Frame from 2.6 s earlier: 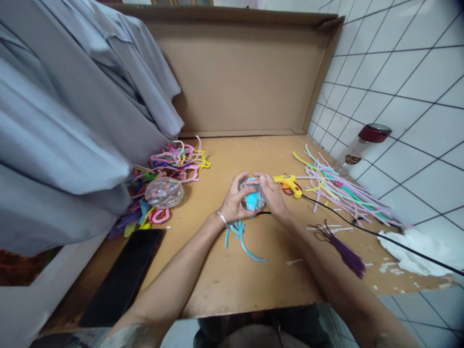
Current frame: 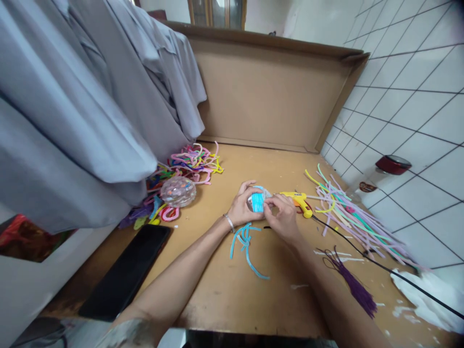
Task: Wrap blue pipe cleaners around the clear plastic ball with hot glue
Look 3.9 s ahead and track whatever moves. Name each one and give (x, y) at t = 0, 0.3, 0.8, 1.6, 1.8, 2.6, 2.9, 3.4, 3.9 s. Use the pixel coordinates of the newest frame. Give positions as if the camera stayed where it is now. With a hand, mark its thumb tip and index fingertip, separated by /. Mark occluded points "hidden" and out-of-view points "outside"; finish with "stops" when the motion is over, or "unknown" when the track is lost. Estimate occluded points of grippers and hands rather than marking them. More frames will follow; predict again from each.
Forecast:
left hand: (264, 215)/(262, 194) (265, 216)/(263, 195) (264, 216)/(262, 195) (266, 220)/(265, 199) (265, 224)/(269, 205) (266, 224)/(268, 204) (266, 223)/(267, 203) (267, 219)/(265, 199) (267, 217)/(265, 199)
right hand: (265, 203)/(264, 207) (266, 206)/(265, 210) (268, 210)/(264, 209) (274, 201)/(271, 204) (276, 194)/(266, 191) (278, 192)/(262, 196) (278, 192)/(262, 193) (268, 200)/(270, 206) (265, 209)/(265, 213)

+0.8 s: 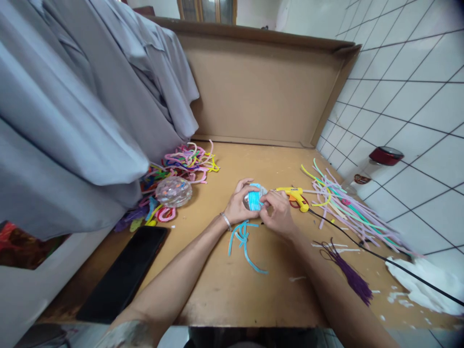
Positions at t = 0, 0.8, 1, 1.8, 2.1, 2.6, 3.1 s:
left hand: (261, 213)/(258, 191) (263, 216)/(261, 195) (263, 220)/(265, 201) (263, 220)/(264, 200) (263, 219)/(263, 199) (264, 215)/(261, 195) (264, 213)/(261, 195)
right hand: (265, 206)/(260, 206) (270, 197)/(267, 200) (272, 190)/(262, 188) (273, 188)/(258, 192) (273, 188)/(258, 189) (264, 196)/(266, 202) (261, 205)/(262, 210)

